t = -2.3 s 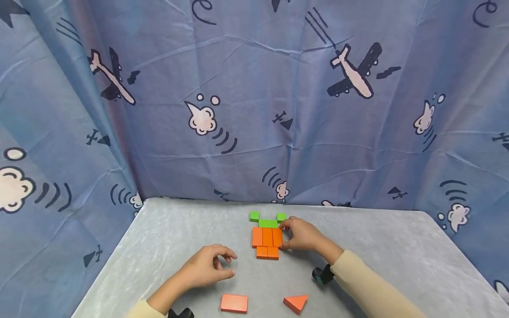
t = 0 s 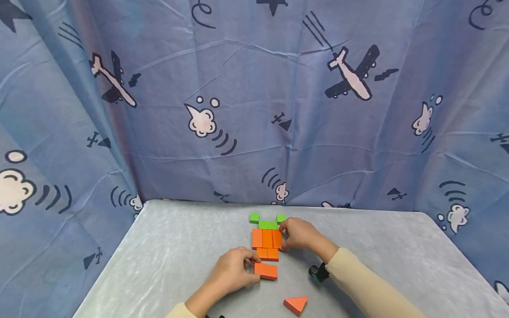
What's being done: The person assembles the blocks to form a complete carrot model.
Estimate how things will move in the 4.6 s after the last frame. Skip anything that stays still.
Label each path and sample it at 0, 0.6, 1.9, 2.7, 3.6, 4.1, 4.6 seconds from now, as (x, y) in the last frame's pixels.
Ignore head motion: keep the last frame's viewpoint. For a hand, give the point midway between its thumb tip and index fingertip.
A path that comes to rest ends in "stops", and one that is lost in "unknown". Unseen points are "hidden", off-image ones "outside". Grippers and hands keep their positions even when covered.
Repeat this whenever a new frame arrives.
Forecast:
orange triangular block: (296, 305) (296, 305) (296, 305) (296, 304) (276, 280) (271, 275) (270, 272)
left hand: (269, 270) (271, 267) (279, 274) (305, 306) (286, 283) (281, 276) (279, 274)

